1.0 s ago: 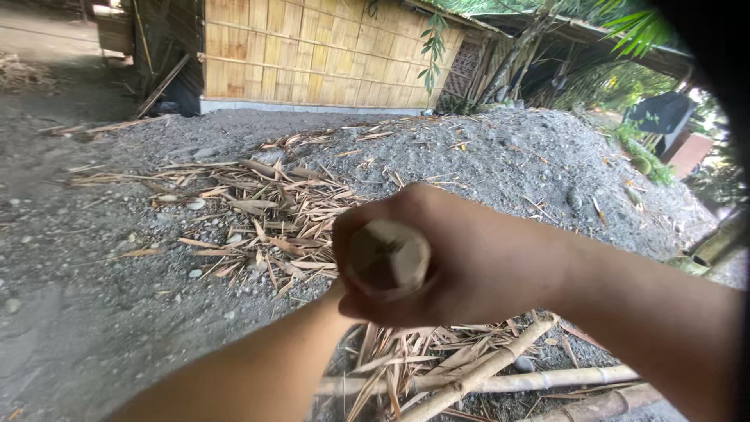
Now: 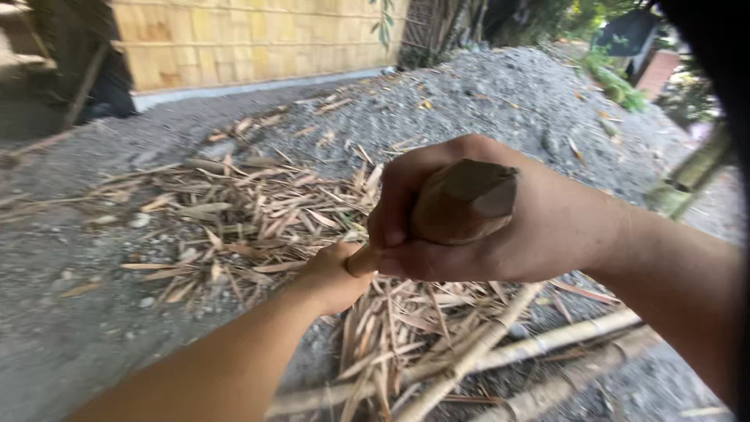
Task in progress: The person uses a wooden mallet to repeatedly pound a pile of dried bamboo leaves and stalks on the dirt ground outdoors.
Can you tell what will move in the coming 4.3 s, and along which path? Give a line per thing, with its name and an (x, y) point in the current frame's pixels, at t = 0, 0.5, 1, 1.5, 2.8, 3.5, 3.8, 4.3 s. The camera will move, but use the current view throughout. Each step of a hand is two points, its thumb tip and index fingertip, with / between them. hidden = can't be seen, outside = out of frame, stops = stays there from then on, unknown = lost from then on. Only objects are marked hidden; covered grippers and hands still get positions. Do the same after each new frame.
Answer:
long wooden-handled tool: (459, 204) (343, 123) (282, 171) (295, 139) (318, 113) (258, 156) (265, 121) (158, 130)
left hand: (378, 266)/(368, 269) (283, 214)/(276, 219) (256, 229)/(255, 237) (280, 210)/(276, 209) (293, 176)/(292, 174) (249, 195)/(255, 199) (266, 168)/(273, 171) (126, 182)/(125, 185)
right hand: (386, 273)/(392, 252) (234, 172)/(233, 148) (158, 188)/(159, 173) (150, 147)/(158, 128) (216, 105)/(222, 89) (144, 130)/(148, 122) (135, 102)/(141, 94) (9, 112)/(13, 99)

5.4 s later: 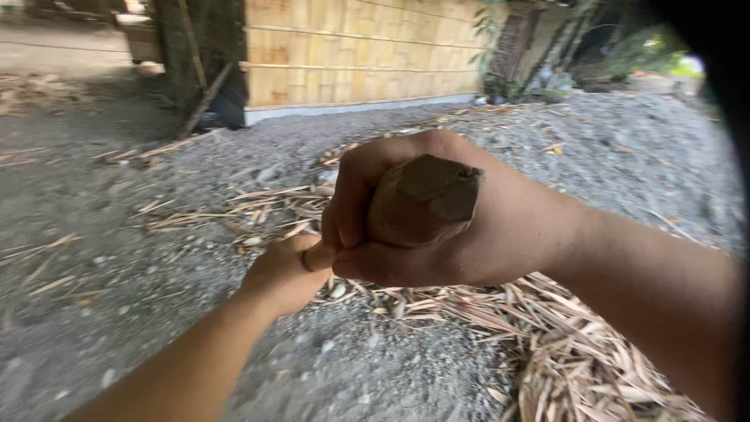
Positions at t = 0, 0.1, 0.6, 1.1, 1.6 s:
long wooden-handled tool: (420, 203) (408, 217) (472, 238) (477, 188) (437, 225)
left hand: (336, 258)/(326, 260) (311, 268)/(301, 276) (415, 286)/(402, 291) (411, 263)/(394, 270) (323, 290)/(315, 302)
right hand: (349, 277)/(356, 247) (340, 287)/(345, 260) (443, 294)/(437, 273) (433, 264)/(431, 231) (390, 278)/(392, 253)

